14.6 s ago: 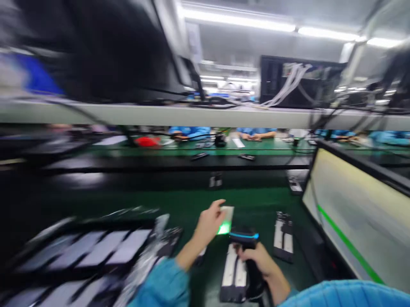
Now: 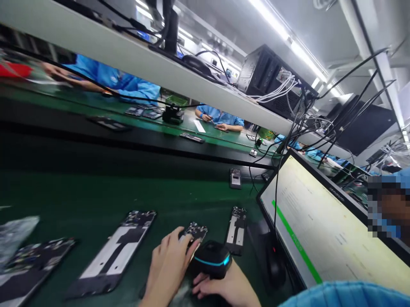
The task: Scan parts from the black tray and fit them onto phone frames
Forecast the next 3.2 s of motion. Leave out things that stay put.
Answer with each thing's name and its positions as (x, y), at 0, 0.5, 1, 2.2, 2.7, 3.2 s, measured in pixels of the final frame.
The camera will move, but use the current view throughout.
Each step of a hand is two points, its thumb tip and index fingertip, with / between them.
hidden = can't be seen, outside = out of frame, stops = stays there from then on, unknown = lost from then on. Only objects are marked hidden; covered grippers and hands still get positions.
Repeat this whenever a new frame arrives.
black handheld barcode scanner: (212, 260) (204, 249) (196, 239) (212, 231) (217, 248) hidden
black phone frame: (191, 243) (171, 271) (171, 271) (171, 271) (178, 263) (188, 219)
flat silver phone battery: hidden outside outside (178, 272) (178, 268) (190, 224)
left hand: (188, 243)/(191, 238) outside outside (174, 266)/(185, 245) (176, 244)/(173, 229) (195, 206)/(194, 203)

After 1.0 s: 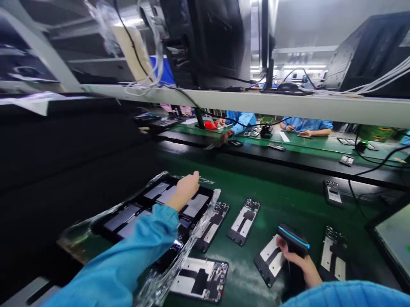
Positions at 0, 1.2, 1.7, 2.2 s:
black handheld barcode scanner: (294, 244) (309, 245) (315, 268) hidden
black phone frame: (272, 259) (272, 259) (277, 256) (284, 220)
flat silver phone battery: (205, 180) (280, 265) (279, 260) (286, 225)
left hand: (206, 183)/(209, 181) (277, 257)/(284, 243) (277, 238)/(274, 223) (290, 210)/(288, 207)
right hand: (287, 248)/(285, 244) (305, 241)/(299, 233) (306, 261)/(305, 250) unknown

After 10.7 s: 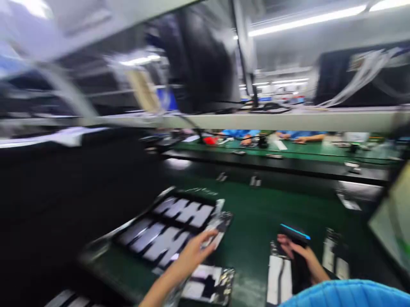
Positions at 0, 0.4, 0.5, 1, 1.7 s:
black handheld barcode scanner: (295, 241) (290, 237) (290, 238) (284, 246) (286, 243)
flat silver phone battery: (177, 207) (170, 206) (173, 206) (203, 212) (258, 223)
right hand: (289, 243)/(281, 239) (284, 239)/(279, 239) (284, 240)/(279, 238) (278, 263)/(277, 247) (283, 247)/(278, 243)

